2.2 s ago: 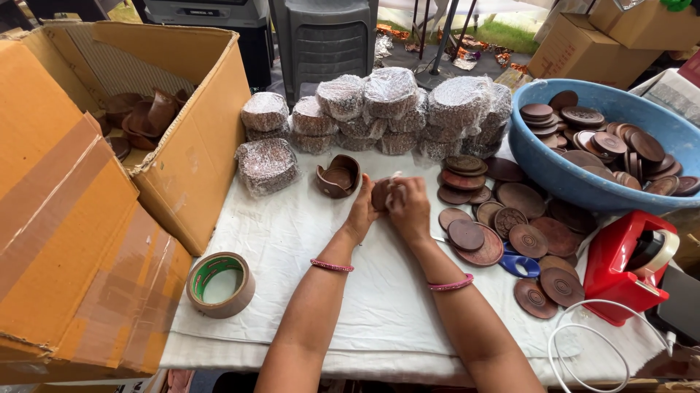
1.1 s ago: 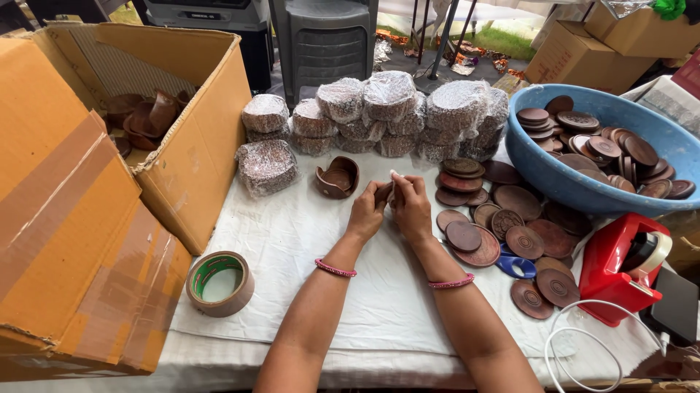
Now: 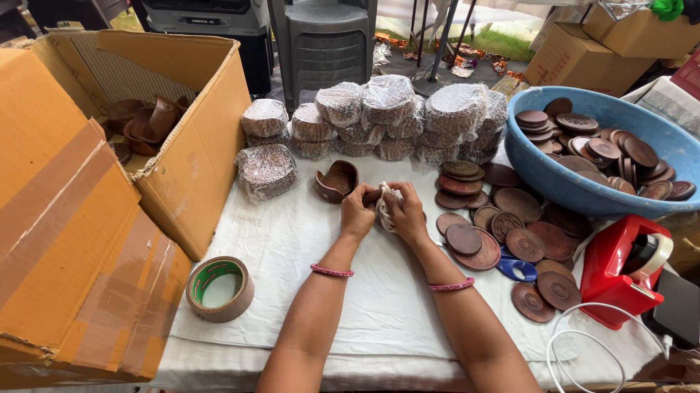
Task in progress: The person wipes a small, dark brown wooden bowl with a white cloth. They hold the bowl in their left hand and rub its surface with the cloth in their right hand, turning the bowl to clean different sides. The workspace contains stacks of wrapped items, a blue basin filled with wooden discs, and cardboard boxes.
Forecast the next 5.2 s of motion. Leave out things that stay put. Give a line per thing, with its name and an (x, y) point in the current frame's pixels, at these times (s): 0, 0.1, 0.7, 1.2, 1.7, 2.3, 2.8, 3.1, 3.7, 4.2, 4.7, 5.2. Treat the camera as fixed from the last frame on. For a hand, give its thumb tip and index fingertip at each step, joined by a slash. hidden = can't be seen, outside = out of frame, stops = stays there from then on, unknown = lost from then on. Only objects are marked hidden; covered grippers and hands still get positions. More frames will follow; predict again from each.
white cloth: (386, 205) (386, 205) (389, 205) (374, 194) (388, 193) (393, 190) (383, 180) (376, 191) (374, 193) (384, 179) stops
small dark brown wooden dish: (374, 196) (374, 197) (376, 197) (373, 201) (376, 196) (379, 195) (375, 197) (367, 185) (361, 183) (376, 197) (374, 196) (371, 190)
left hand: (375, 201)/(377, 193) (376, 202)/(377, 192) (378, 201)/(370, 187) (371, 199)/(371, 192) (376, 197)/(374, 190) (382, 195)/(383, 189) (365, 184)/(379, 177) (345, 179)/(381, 177) (351, 179)/(359, 173) (369, 184)/(383, 183) (363, 182)/(381, 177) (352, 181)/(376, 173)
right hand: (385, 196)/(387, 186) (385, 196)/(388, 187) (386, 193)/(387, 185) (380, 202)/(378, 188) (392, 196)/(392, 185) (391, 190)/(398, 178) (383, 195)/(386, 174) (375, 209)/(366, 192) (382, 205)/(371, 193) (377, 200)/(377, 184) (373, 205)/(374, 198) (373, 204)/(374, 194)

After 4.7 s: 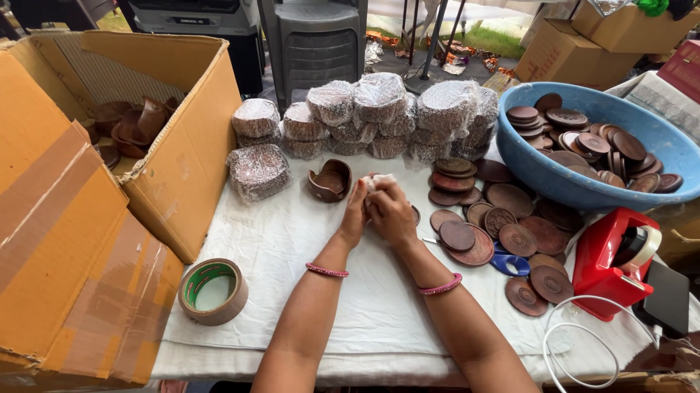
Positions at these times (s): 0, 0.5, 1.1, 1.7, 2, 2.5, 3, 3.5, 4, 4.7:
white cloth: (380, 182) (383, 181) (378, 188) (390, 191) (384, 175) (388, 180) (378, 197) (387, 183) (372, 224) (364, 198)
small dark brown wooden dish: (370, 194) (367, 189) (367, 189) (367, 186) (371, 192) (370, 191) (359, 186) (377, 199) (356, 186) (371, 190)
left hand: (359, 180)/(377, 175) (348, 179)/(372, 172) (351, 180)/(371, 178) (347, 179)/(362, 168) (357, 182)/(372, 174) (356, 182)/(370, 177) (350, 182)/(358, 171) (377, 193)/(382, 181) (346, 184)/(355, 171) (355, 183)/(369, 182)
right hand: (370, 204)/(370, 197) (369, 203)/(371, 193) (365, 211)/(359, 193) (385, 197)/(390, 191) (380, 192)/(383, 175) (382, 199)/(380, 183) (375, 200)/(380, 202) (389, 196)/(390, 184) (376, 216)/(368, 212) (366, 215)/(360, 202)

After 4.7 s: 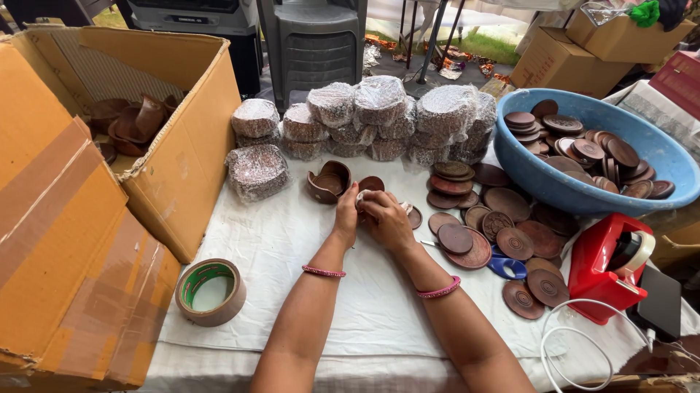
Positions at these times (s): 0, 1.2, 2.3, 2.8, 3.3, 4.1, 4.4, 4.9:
white cloth: (364, 199) (377, 188) (384, 190) (384, 191) (375, 199) (365, 202) (381, 196) (366, 208)
right hand: (366, 216)/(360, 202) (366, 208)/(364, 190) (375, 205)/(369, 193) (382, 203)/(380, 192) (377, 210)/(375, 199) (370, 212)/(367, 199) (380, 205)/(382, 197) (367, 218)/(366, 207)

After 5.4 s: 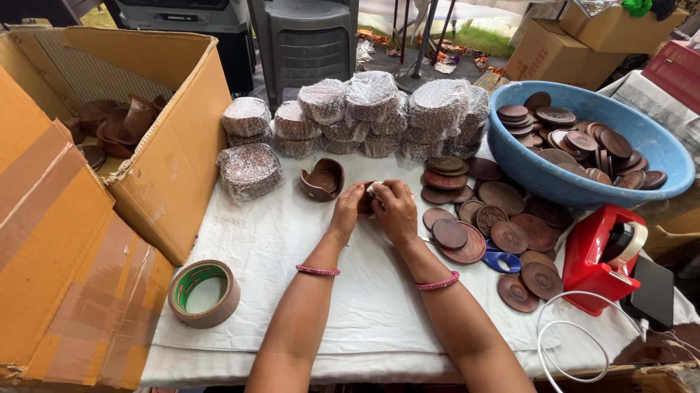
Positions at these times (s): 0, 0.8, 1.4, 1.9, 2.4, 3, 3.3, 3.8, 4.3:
white cloth: (374, 190) (363, 198) (362, 200) (376, 186) (377, 190) (373, 194) (383, 198) (371, 193) (369, 177)
left hand: (360, 187)/(373, 184) (354, 184)/(367, 177) (355, 184)/(367, 178) (358, 186)/(371, 183) (353, 182)/(366, 180) (351, 182)/(361, 174) (352, 182)/(359, 178) (347, 179)/(368, 175) (354, 182)/(373, 172)
right hand: (375, 200)/(377, 186) (364, 211)/(362, 199) (360, 212)/(360, 199) (378, 196)/(380, 181) (375, 199)/(378, 190) (370, 201)/(374, 191) (373, 190)/(378, 181) (358, 205)/(355, 189) (366, 193)/(369, 170)

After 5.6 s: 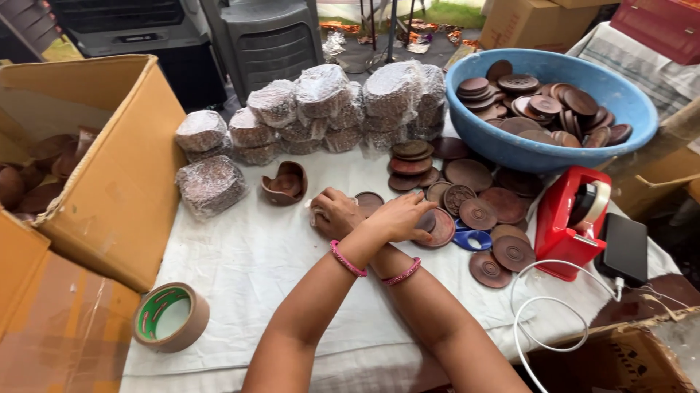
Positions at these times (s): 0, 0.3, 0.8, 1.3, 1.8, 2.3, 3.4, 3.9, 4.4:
white cloth: (315, 215) (316, 212) (326, 183) (336, 178) (330, 192) (338, 168) (356, 171) (336, 174) (347, 174)
small dark brown wooden dish: (424, 222) (393, 179) (328, 181) (339, 183) (329, 181) (337, 186) stops
left hand: (427, 238)/(433, 202) (405, 189)/(394, 150) (317, 176)/(332, 160) (328, 177)/(347, 164) (313, 174)/(330, 159) (333, 175)/(346, 164) (337, 179)/(346, 171) (324, 171)/(347, 174) (326, 177)/(340, 170)
right hand: (314, 217)/(312, 205) (318, 216)/(316, 204) (330, 193)/(328, 180) (337, 190)/(336, 178) (332, 202)/(331, 194) (339, 183)/(340, 168) (348, 174)/(357, 166) (336, 188)/(336, 176) (344, 176)/(348, 167)

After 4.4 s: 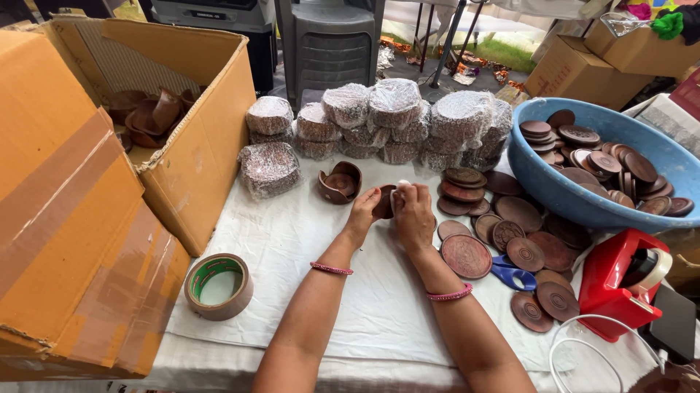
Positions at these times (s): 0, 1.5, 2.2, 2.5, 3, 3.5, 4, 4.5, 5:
white cloth: (399, 192) (388, 199) (385, 197) (395, 192) (398, 191) (398, 200) (398, 193) (385, 186) (382, 199)
small dark brown wooden dish: (385, 202) (382, 204) (384, 197) (377, 195) (376, 197) (377, 194) (378, 194) (375, 201) (365, 186)
left hand: (376, 190)/(390, 186) (370, 183)/(391, 183) (373, 183)/(392, 182) (365, 182)/(378, 178) (377, 192)/(378, 184) (382, 197)/(377, 188) (385, 195)/(379, 191) (361, 182)/(383, 179) (350, 180)/(366, 175)
right hand: (396, 194)/(402, 186) (385, 202)/(389, 189) (375, 212)/(377, 197) (386, 202)/(391, 192) (390, 193)/(396, 181) (389, 203)/(393, 188) (391, 199)/(394, 184) (381, 206)/(380, 188) (380, 216)/(372, 204)

